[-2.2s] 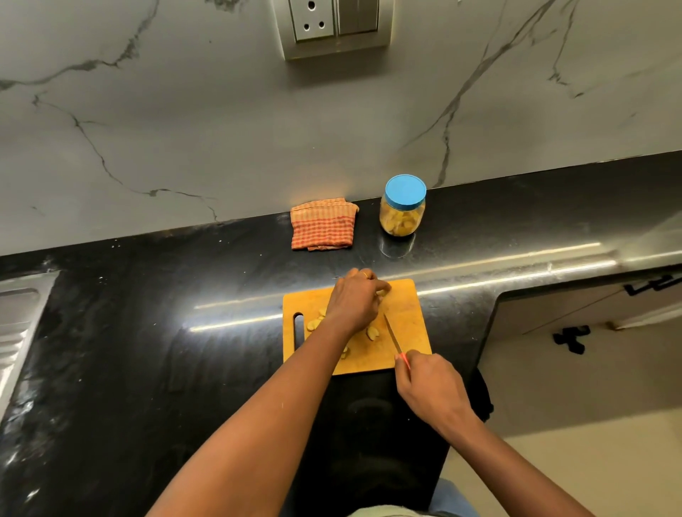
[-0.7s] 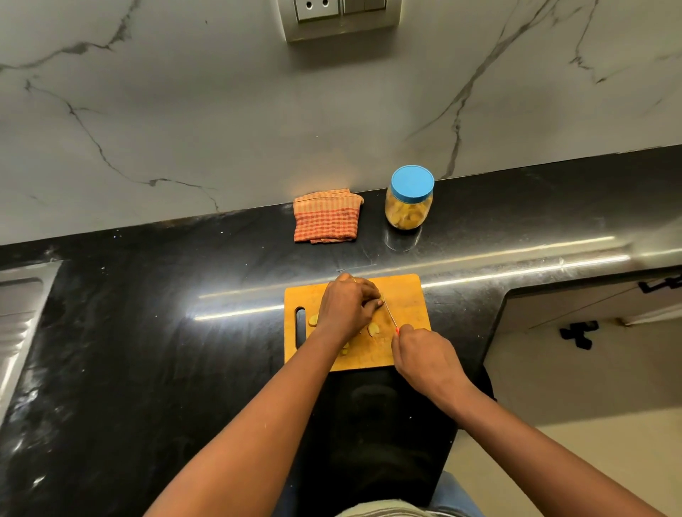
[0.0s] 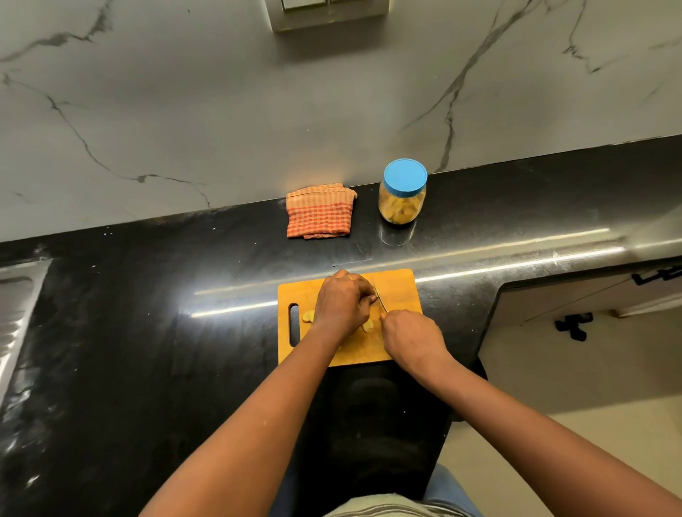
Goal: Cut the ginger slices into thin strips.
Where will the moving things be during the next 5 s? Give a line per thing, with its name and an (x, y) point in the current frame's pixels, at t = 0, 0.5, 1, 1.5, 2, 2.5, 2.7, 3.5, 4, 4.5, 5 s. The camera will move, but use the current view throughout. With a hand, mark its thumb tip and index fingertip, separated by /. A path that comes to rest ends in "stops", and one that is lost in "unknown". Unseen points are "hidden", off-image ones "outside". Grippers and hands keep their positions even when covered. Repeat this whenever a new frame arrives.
right hand: (393, 318)/(392, 327) (387, 318)/(396, 329) (385, 319)/(393, 330) (395, 320)/(393, 325) (392, 318)/(398, 332) (381, 321)/(391, 329) (381, 322)/(392, 331) (391, 332)/(401, 341) (378, 328)/(389, 338) (380, 319)/(390, 330) (374, 320)/(384, 329)

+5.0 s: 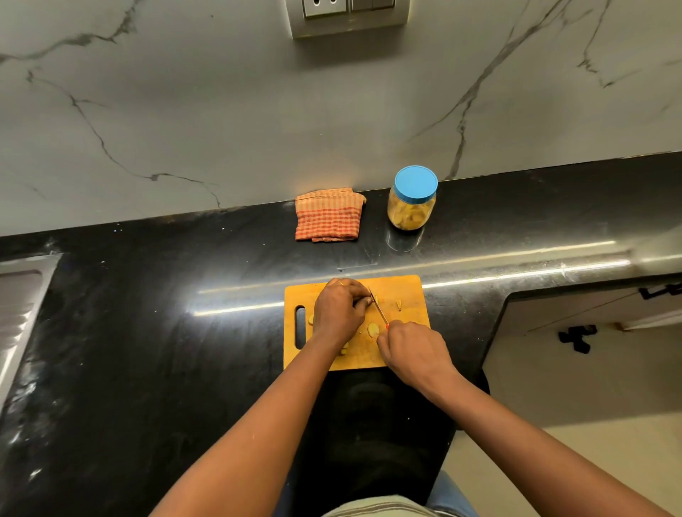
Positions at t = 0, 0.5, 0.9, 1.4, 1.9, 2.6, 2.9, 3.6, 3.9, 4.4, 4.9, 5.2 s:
small knife with orange handle: (383, 316) (382, 315) (380, 315) (386, 321) (391, 320) (387, 313) (388, 313) (388, 312) (386, 313) (389, 320) (401, 323) (401, 327)
ginger slice: (371, 301) (371, 300) (371, 301) (368, 301) (377, 301) (374, 297) (376, 300) (308, 302) (300, 352) hidden hidden hidden
left hand: (368, 297)/(368, 291) (369, 297)/(369, 291) (369, 297)/(369, 293) (366, 296)/(369, 292) (379, 295)/(376, 290) (373, 291)/(373, 290) (377, 292)/(375, 289) (310, 300)/(308, 298) (300, 353)/(301, 350) (304, 335)/(300, 335) (373, 326)/(380, 307) (382, 328)/(380, 308)
right hand: (381, 325)/(391, 335) (380, 325)/(389, 334) (377, 326)/(386, 337) (391, 348)/(395, 352) (392, 334)/(406, 351) (387, 327)/(395, 338) (387, 328)/(397, 344) (389, 327)/(400, 342) (387, 327)/(398, 345) (392, 335)/(402, 354) (401, 337)/(412, 358) (402, 344)/(413, 364)

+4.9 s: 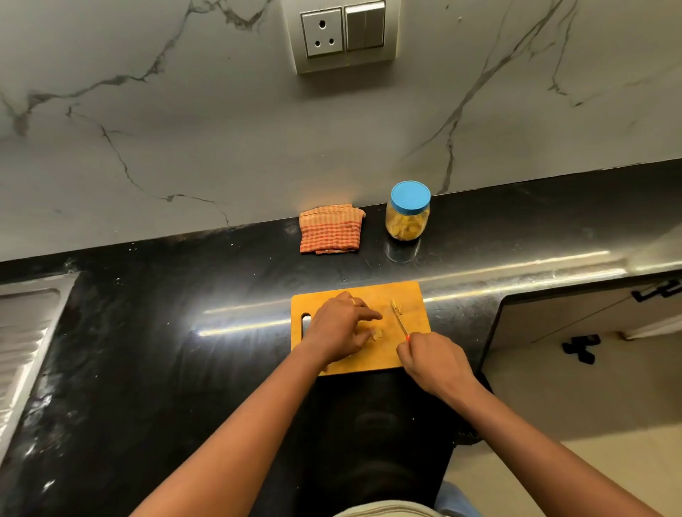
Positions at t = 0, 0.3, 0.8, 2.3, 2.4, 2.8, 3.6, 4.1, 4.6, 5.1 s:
small knife with orange handle: (402, 325) (402, 329) (394, 330) (389, 323) (389, 321) (387, 321) (397, 325) (386, 323) (382, 316) (391, 322)
ginger slice: (376, 334) (377, 333) (379, 336) (378, 312) stops
left hand: (376, 329)/(381, 311) (384, 332)/(382, 313) (386, 334)/(377, 317) (380, 307)/(374, 301) (378, 306)/(376, 301) stops
right hand: (402, 338)/(414, 358) (404, 344)/(415, 364) (395, 342)/(405, 361) (389, 332)/(398, 342) (389, 332)/(398, 343) (386, 331)/(394, 343) (401, 347)/(404, 351) (390, 337)/(396, 343) (383, 325)/(389, 336) (390, 338)/(398, 351)

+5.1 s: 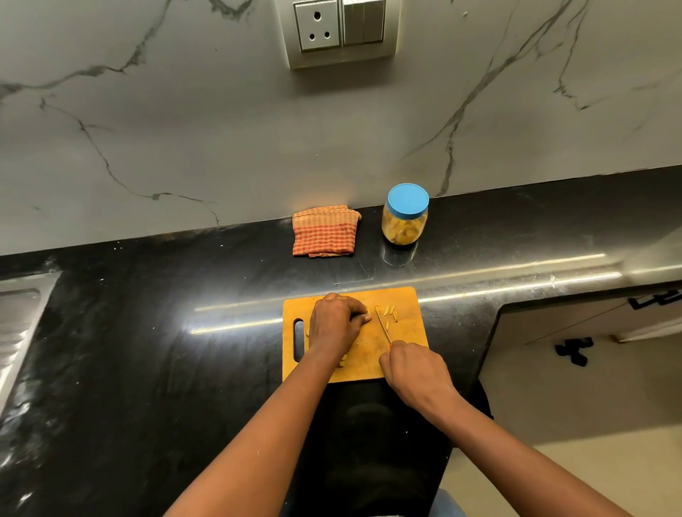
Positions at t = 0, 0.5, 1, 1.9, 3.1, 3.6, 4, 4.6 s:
small knife with orange handle: (386, 332) (377, 331) (373, 323) (382, 327) (378, 330) (382, 329) (372, 332) (369, 334)
ginger slice: (368, 318) (366, 317) (366, 318) (366, 317) (349, 315) hidden hidden hidden
left hand: (369, 315)/(367, 309) (366, 314)/(367, 308) (364, 313)/(365, 309) (365, 311)/(363, 307) (346, 314)/(351, 308) (349, 345)/(346, 321) (342, 318)/(344, 303) (335, 324)/(339, 322)
right hand: (384, 349)/(392, 361) (376, 342)/(385, 354) (374, 332)/(383, 344) (387, 342)/(394, 355) (382, 350)/(388, 354) (383, 345)/(390, 353) (373, 348)/(383, 364) (368, 348)/(379, 362)

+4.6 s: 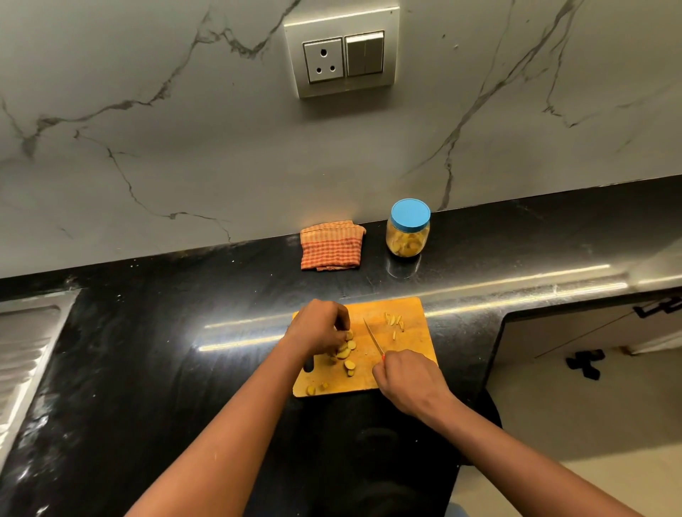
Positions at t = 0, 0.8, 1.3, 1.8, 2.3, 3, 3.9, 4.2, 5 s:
ginger slice: (346, 333) (371, 322) (370, 326) stops
left hand: (343, 335)/(347, 332) (369, 316)/(368, 311) (374, 327)/(370, 319) (372, 327)/(371, 319) stops
right hand: (376, 356)/(387, 371) (387, 352)/(398, 367) (382, 351)/(392, 361) (381, 354)/(389, 362) (391, 364)/(398, 378) (379, 357)/(389, 368) (382, 352)/(391, 365) (383, 356)/(391, 362) (377, 352)/(388, 362)

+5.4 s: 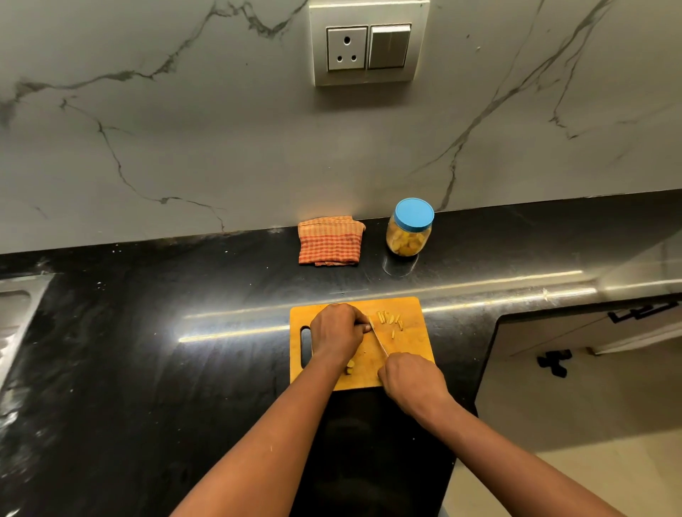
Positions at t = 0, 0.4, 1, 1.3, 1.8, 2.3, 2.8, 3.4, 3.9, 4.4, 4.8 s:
ginger slice: (369, 326) (367, 327) (366, 328) (367, 328) (367, 324) (369, 327) (371, 323) (366, 315) (308, 362) (309, 376) (310, 380)
left hand: (368, 321)/(366, 316) (369, 321)/(363, 317) (368, 322)/(363, 320) (367, 322)/(365, 319) (365, 317)/(363, 314) (369, 322)/(363, 318) (370, 316)/(363, 314) (365, 319)/(369, 315) (309, 360)/(309, 360) (311, 377)/(310, 370) (320, 344)/(319, 345)
right hand: (385, 362)/(392, 377) (395, 359)/(402, 369) (382, 352)/(387, 361) (380, 355)/(388, 363) (389, 363)/(398, 371) (384, 347)/(392, 356) (384, 349)/(395, 359) (387, 351)/(398, 363) (384, 352)/(394, 368) stops

